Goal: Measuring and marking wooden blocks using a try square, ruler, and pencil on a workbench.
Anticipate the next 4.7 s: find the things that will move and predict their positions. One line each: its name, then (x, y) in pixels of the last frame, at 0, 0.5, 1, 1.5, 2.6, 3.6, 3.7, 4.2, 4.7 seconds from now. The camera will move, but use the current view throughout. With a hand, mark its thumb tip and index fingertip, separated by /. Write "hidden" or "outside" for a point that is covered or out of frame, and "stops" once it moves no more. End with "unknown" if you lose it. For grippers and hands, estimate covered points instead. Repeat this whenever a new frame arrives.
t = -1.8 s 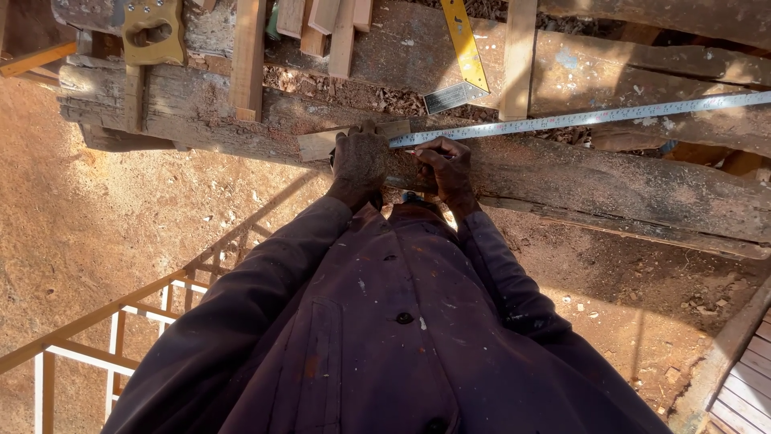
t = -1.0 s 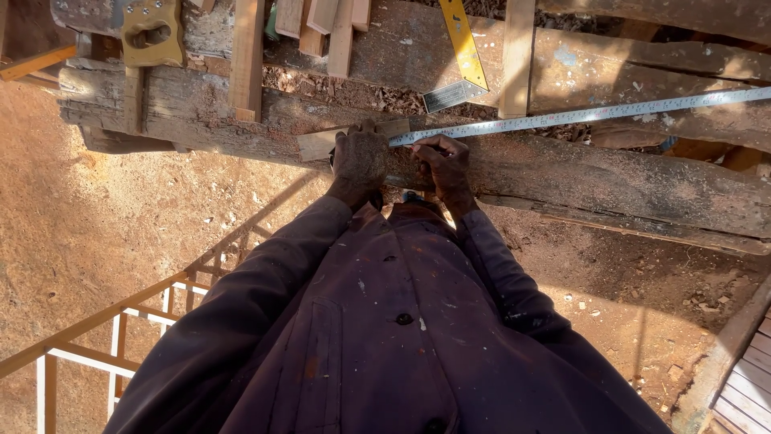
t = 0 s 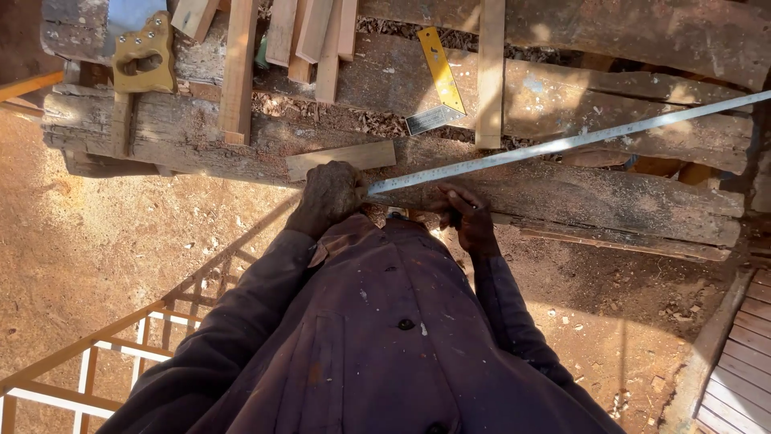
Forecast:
black and yellow tape measure: (349, 193) (346, 229) (350, 218) (192, 140) (211, 45) stops
red pencil: hidden hidden hidden (368, 199) (444, 165) hidden hidden hidden hidden
left hand: (368, 189)/(361, 187) (365, 231)/(363, 227) (371, 198)/(369, 212) (157, 112)/(185, 114) (288, 134)/(287, 137) (164, 76)/(173, 88) (110, 16)/(121, 28) outside unknown
right hand: (447, 193)/(439, 186) (504, 181)/(496, 188) (365, 218)/(378, 222) (365, 191)/(371, 196) (449, 140)/(442, 156) (447, 161)/(427, 183) (447, 161)/(430, 181) (457, 169)/(446, 179) (443, 153)/(422, 171)

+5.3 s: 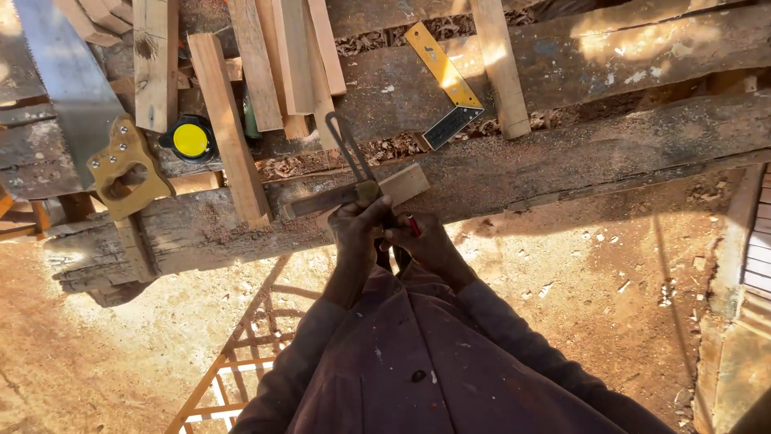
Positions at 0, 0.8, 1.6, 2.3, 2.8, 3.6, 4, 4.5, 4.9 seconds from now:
short wooden block: (388, 194) (395, 190) stops
dark sliding bevel gauge: (365, 189) (401, 168) stops
red pencil: (413, 225) (453, 199) (455, 205) (452, 208) (453, 208) (454, 209) (454, 208) (451, 213) (453, 214)
left hand: (388, 198)/(377, 209) (409, 201)/(413, 173) (417, 200)/(424, 174) stops
right hand: (381, 232)/(387, 236) (428, 197)/(426, 209) (433, 197)/(424, 199) (436, 199)/(425, 191) (438, 198)/(427, 190) (439, 197)/(427, 192) (436, 196)/(426, 190) (434, 199)/(423, 193) (436, 200)/(424, 197)

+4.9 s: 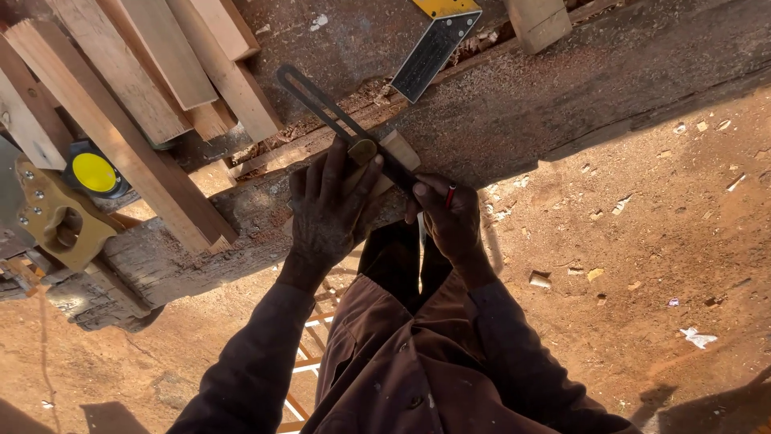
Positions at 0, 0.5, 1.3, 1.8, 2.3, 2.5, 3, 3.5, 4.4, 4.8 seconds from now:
short wooden block: (375, 170) (378, 172) (378, 171) (377, 170) (377, 170) (378, 172) (374, 181) (364, 184) (357, 185) (356, 182)
dark sliding bevel gauge: (363, 149) (365, 153) (364, 154) (363, 152) (363, 151) (364, 152) (363, 165) (356, 174) stops
red pencil: (449, 198) (450, 198) (449, 199) (449, 195) (448, 196) (448, 195) (472, 214) (425, 194) (407, 194) (383, 179)
left hand: (384, 195)/(381, 156) (388, 200)/(385, 163) (387, 197)/(385, 163) (385, 197)/(383, 161) (385, 197)/(383, 160) (386, 198)/(384, 160) (383, 206)/(382, 175) (379, 212)/(376, 183) (375, 210)/(370, 182) (372, 211)/(368, 183)
right hand: (421, 182)/(405, 180) (419, 185)/(404, 200) (416, 182)/(404, 206) (418, 184)/(401, 182) (419, 183)/(401, 183) (420, 187)/(406, 184) (504, 206)/(477, 206) (417, 195)/(413, 186) (423, 200)/(415, 208) (397, 182)/(386, 190)

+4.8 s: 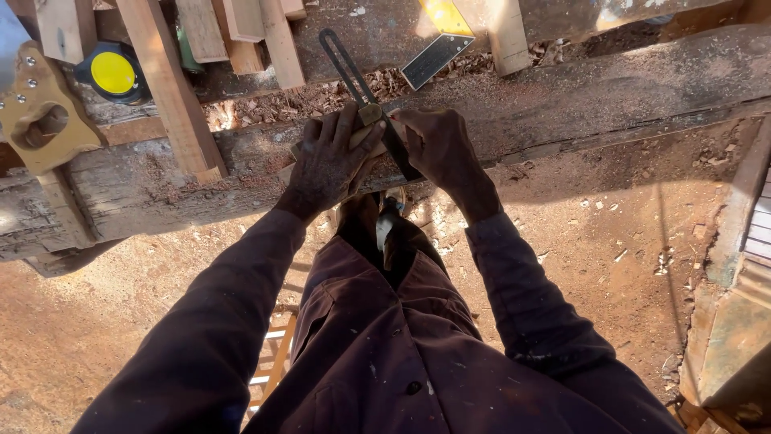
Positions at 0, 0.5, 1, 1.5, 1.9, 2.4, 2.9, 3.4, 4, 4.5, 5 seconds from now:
short wooden block: (359, 137) (358, 142) (345, 159) (345, 159) (345, 159) (340, 154) (372, 151) (364, 156) (362, 155) stops
dark sliding bevel gauge: (370, 113) (343, 117) (230, 169) (495, 219) (616, 218) (635, 185) (494, 168) (422, 165) (420, 164) (416, 161) (414, 156)
red pencil: (395, 119) (450, 184) (461, 189) (521, 172) (622, 186) (639, 172) (509, 146) (435, 146) (439, 141) (441, 134) (432, 127)
left hand: (373, 156)/(382, 121) (362, 166)/(364, 126) (258, 178)/(251, 141) (463, 222)/(471, 194) (401, 161)/(417, 190) (331, 137)/(316, 152) (377, 168)/(361, 142) (392, 192)/(394, 139) (389, 184)/(399, 138) stops
right hand: (405, 123)/(394, 130) (457, 189)/(445, 188) (468, 200)/(462, 191) (485, 195)/(481, 173) (574, 184)/(583, 199) (592, 176)/(604, 174) (464, 167)/(465, 153) (399, 163)/(400, 154) (397, 156)/(400, 151) (426, 139)/(423, 151) (428, 130)/(414, 121)

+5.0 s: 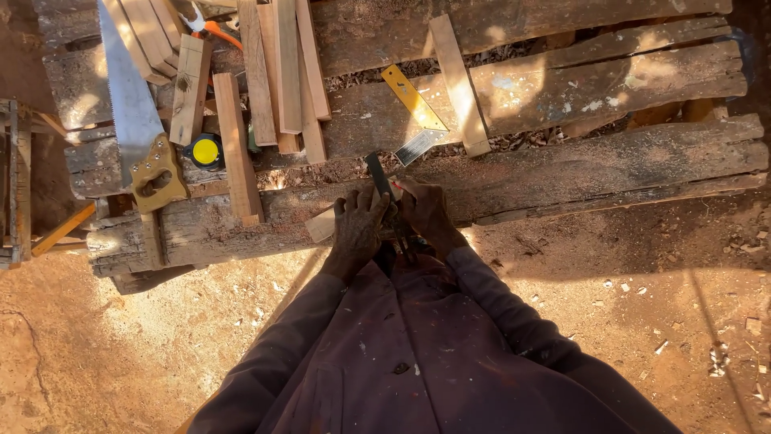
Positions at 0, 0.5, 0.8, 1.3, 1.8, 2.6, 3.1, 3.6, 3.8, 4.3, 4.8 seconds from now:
dark sliding bevel gauge: (389, 207) (387, 207) (386, 208) (391, 209) (502, 183) (562, 181) stops
red pencil: (406, 189) (404, 181) (410, 195) (421, 220) (532, 201) (575, 201) (579, 203) (601, 214) (548, 213) (462, 213) (459, 212)
left hand: (379, 231)/(386, 196) (378, 231)/(384, 197) (378, 230)/(384, 196) (383, 231)/(388, 196) (346, 219)/(334, 206) (343, 232)/(331, 209) (344, 234)/(331, 208) (311, 224)/(299, 206) (298, 237)/(298, 224) (300, 239)/(300, 223) (304, 227)/(302, 222)
right hand: (402, 191)/(394, 185) (409, 188)/(413, 189) (400, 200)/(405, 200) (412, 224)/(412, 225) (506, 210)/(510, 212) (552, 199)/(553, 210) (557, 200)/(555, 217) (583, 204)/(568, 213) (533, 203)/(526, 218) (457, 220)/(475, 221) (452, 220)/(469, 222)

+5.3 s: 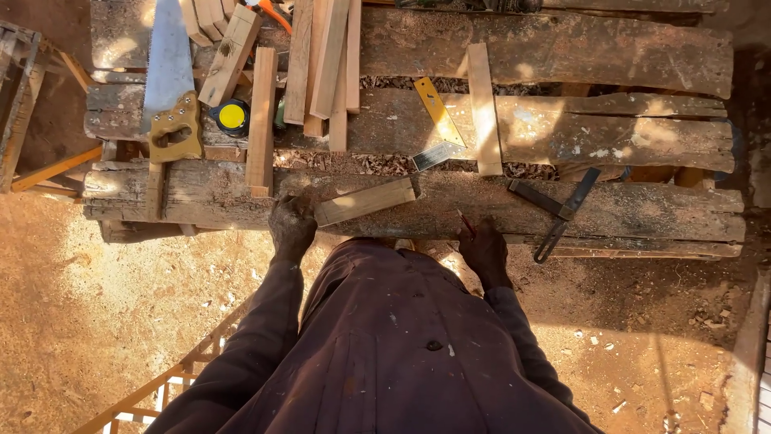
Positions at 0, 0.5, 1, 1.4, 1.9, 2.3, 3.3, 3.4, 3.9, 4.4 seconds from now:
left hand: (310, 206)/(310, 203) (307, 206)/(309, 204) (311, 206)/(309, 205) (311, 206)/(310, 204) (310, 206)/(309, 204) (306, 206)/(308, 204) (322, 203)/(316, 197) (341, 204)/(331, 192) (365, 216)/(362, 192) (359, 217)/(357, 198)

